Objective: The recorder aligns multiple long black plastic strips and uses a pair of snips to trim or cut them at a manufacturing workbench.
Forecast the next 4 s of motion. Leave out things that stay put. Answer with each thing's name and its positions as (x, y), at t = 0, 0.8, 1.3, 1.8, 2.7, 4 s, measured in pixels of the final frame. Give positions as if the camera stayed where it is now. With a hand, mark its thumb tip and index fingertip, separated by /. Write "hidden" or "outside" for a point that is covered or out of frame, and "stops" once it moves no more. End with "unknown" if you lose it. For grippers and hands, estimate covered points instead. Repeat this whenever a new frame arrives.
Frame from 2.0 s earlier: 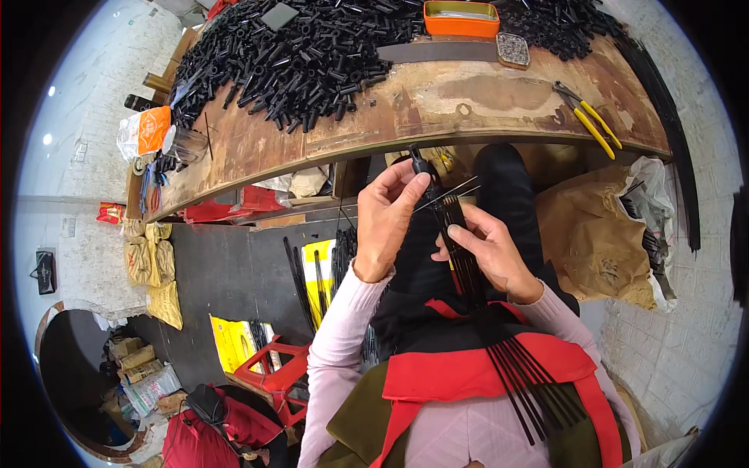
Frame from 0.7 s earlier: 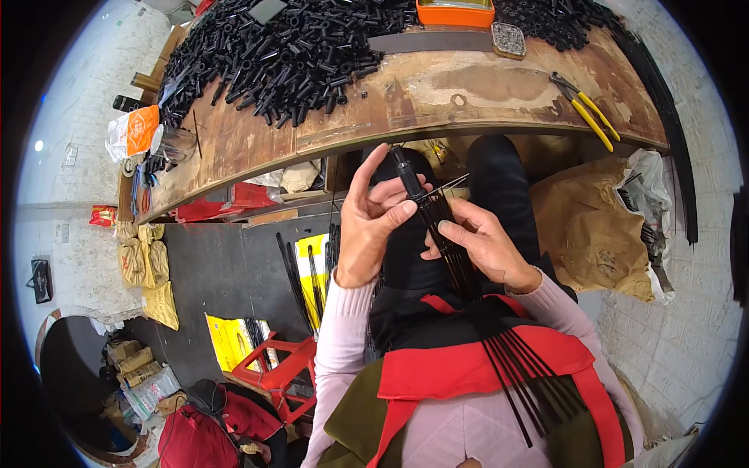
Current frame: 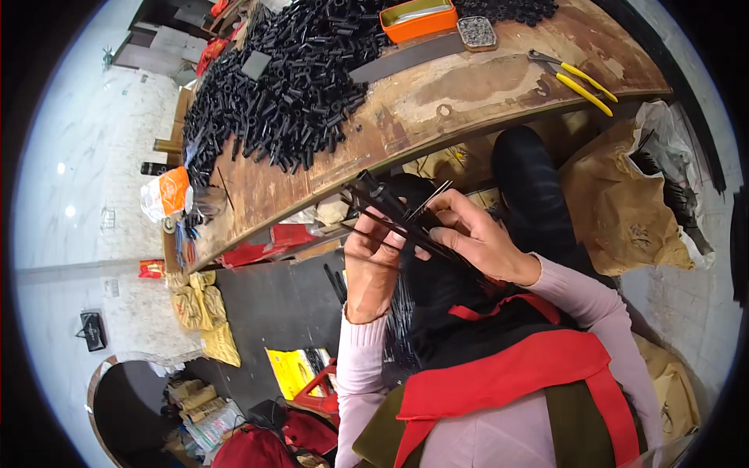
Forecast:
bundle of black umbrella ribs: (435, 246) (405, 220) (406, 223) (416, 224) (406, 236) (424, 215)
left hand: (405, 228)/(395, 200) (377, 191)/(392, 178) (391, 207)/(393, 180) (405, 213)/(403, 183) (392, 220)/(389, 206) (444, 208)/(429, 187)
right hand: (435, 235)/(427, 215) (423, 217)/(418, 210) (424, 214)/(417, 211) (434, 216)/(426, 209) (434, 229)/(425, 217) (413, 179)/(382, 145)

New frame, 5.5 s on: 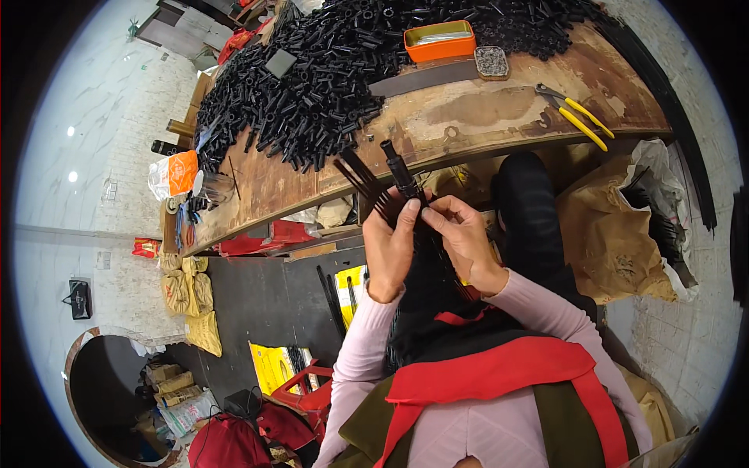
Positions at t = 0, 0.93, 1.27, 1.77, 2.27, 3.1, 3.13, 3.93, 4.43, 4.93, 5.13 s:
bundle of black umbrella ribs: (418, 222) (409, 219) (409, 225) (418, 216) (452, 213) (430, 236) (432, 238) (436, 238) (437, 240) (447, 257) (441, 238)
yellow-handled snips: (573, 112) (573, 112) (573, 112) (573, 112) (571, 114) (514, 233) (511, 237) (505, 247) (495, 226) (520, 271) (508, 217)
left hand: (422, 201)/(420, 191) (427, 204)/(426, 198) (426, 213)/(429, 207) (444, 209)/(450, 202) (459, 193)/(467, 197) (458, 234)/(459, 222) (460, 236)/(461, 223) (459, 235)/(471, 214) (459, 240)/(467, 204) (474, 259)/(485, 226) (465, 240)/(474, 209)
right hand: (426, 213)/(424, 209) (432, 217)/(433, 212) (431, 220)/(418, 217) (444, 220)/(430, 212) (576, 130)/(586, 104) (519, 247)/(507, 222) (518, 251)/(504, 223) (531, 251)/(504, 219) (507, 227)/(484, 189) (515, 295)/(513, 269) (516, 239)/(516, 204)

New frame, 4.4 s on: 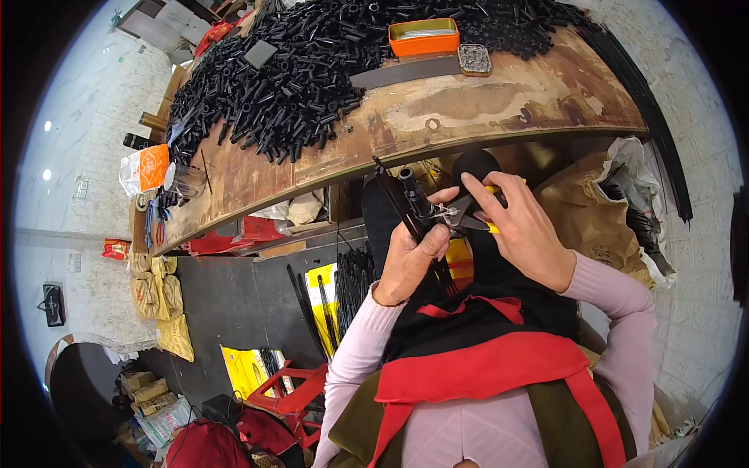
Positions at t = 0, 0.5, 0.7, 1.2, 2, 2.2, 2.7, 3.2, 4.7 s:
bundle of black umbrella ribs: (423, 228) (433, 245) (426, 227) (416, 222) (420, 231) (421, 234) (416, 234) (419, 223) (430, 218)
yellow-handled snips: (480, 214) (509, 256) (495, 204) (483, 219) (488, 233) (488, 237) (487, 234) (484, 217) (505, 203)
left hand: (447, 228)/(451, 193) (461, 246)/(470, 215) (452, 228)/(458, 198) (437, 218)/(446, 192) (444, 230)/(454, 213) (446, 235)/(447, 225) (440, 234)/(442, 227) (441, 216)/(447, 212) (457, 217)/(453, 221)
right hand: (491, 216)/(469, 178) (504, 281)/(500, 256) (503, 226)/(502, 192) (499, 248)/(497, 227) (496, 252)/(498, 237) (490, 247)/(496, 254) (479, 254)/(499, 265) (490, 246)/(485, 230) (513, 222)/(512, 187)

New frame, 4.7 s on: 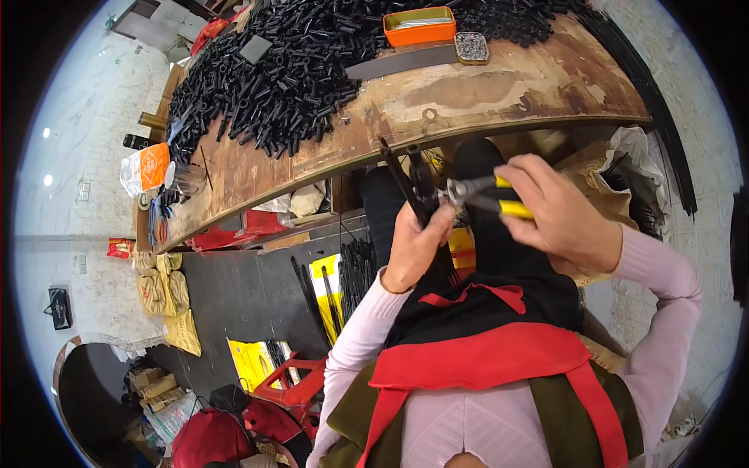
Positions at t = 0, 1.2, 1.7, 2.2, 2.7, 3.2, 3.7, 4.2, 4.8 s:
bundle of black umbrella ribs: (425, 211) (433, 216) (433, 221) (427, 218) (423, 215) (421, 221) (420, 216) (418, 187) (418, 186)
yellow-handled snips: (499, 195) (509, 238) (509, 242) (493, 221) (491, 219) (486, 232) (481, 227) (491, 74) (473, 33)
left hand: (452, 209)/(449, 213) (457, 221)/(465, 193) (459, 229)/(469, 205) (455, 218)/(453, 205) (452, 221)/(450, 205) (446, 225)/(447, 215) (446, 222)/(449, 210) (423, 169)/(435, 164) (425, 168)/(436, 173)
right hand: (508, 214)/(506, 178) (526, 270)/(506, 255) (531, 281)/(508, 270) (505, 237)/(497, 224) (502, 232)/(501, 225) (488, 247)/(490, 255) (485, 242)/(488, 252) (499, 93)/(493, 77) (475, 48)/(482, 48)

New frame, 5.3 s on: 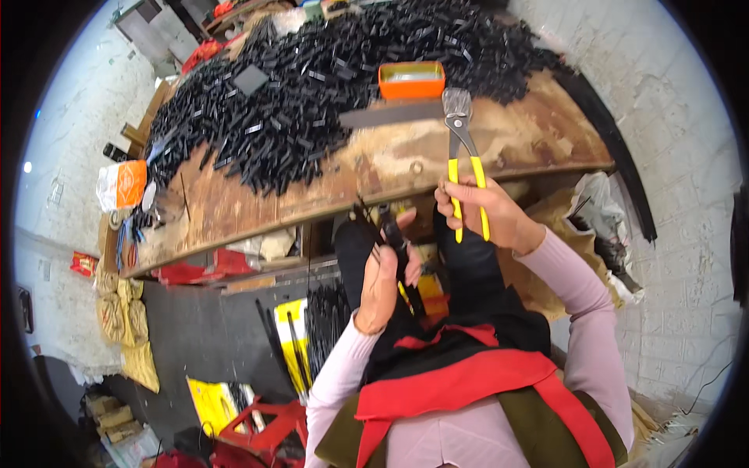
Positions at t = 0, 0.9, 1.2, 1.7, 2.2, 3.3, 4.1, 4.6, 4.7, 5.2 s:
bundle of black umbrella ribs: (396, 257) (414, 281) (411, 280) (407, 268) (412, 267) (288, 263) (424, 276) (431, 274) (431, 273) (425, 254)
yellow-handled snips: (463, 173) (463, 234) (460, 234) (473, 267) (475, 264) (476, 153) stops
left hand: (385, 244)/(411, 218) (407, 264)/(429, 230) (406, 262)/(427, 228) (391, 248)/(431, 232) (398, 252)/(431, 253) (204, 257)/(231, 235) (414, 261)/(425, 262) (427, 267)/(421, 258) (428, 264)/(422, 258) (430, 249)/(413, 246)
right hand: (448, 184)/(440, 189) (435, 258)/(430, 261) (432, 257)/(429, 258) (474, 276)/(472, 278) (473, 272)/(491, 282) (450, 267)/(445, 249) (434, 287)/(444, 269) (433, 272)/(435, 258) (432, 272)/(435, 257) (436, 241)/(441, 226)

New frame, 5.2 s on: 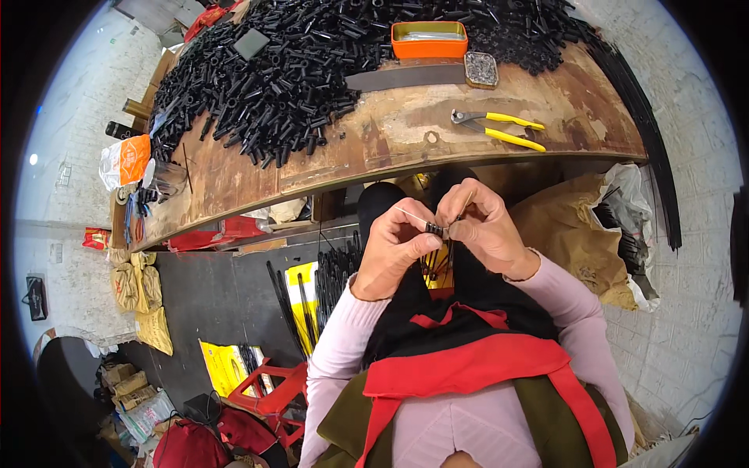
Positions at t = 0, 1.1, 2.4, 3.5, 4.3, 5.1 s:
bundle of black umbrella ribs: (437, 246) (454, 226) (465, 263) (492, 267) (435, 251) (417, 240)
small black notched plastic cap: hidden hidden (498, 215) (520, 229) (395, 196) (380, 169)
left hand: (443, 240)/(425, 233) (452, 212)/(445, 208) (488, 238)/(495, 220) (499, 242)/(505, 232) (426, 218)/(389, 181) (399, 192)/(381, 157)
right hand: (450, 233)/(458, 215) (535, 77)/(545, 68) (514, 217)/(506, 208) (526, 251)/(529, 227) (436, 237)/(428, 211) (410, 232)/(411, 227)

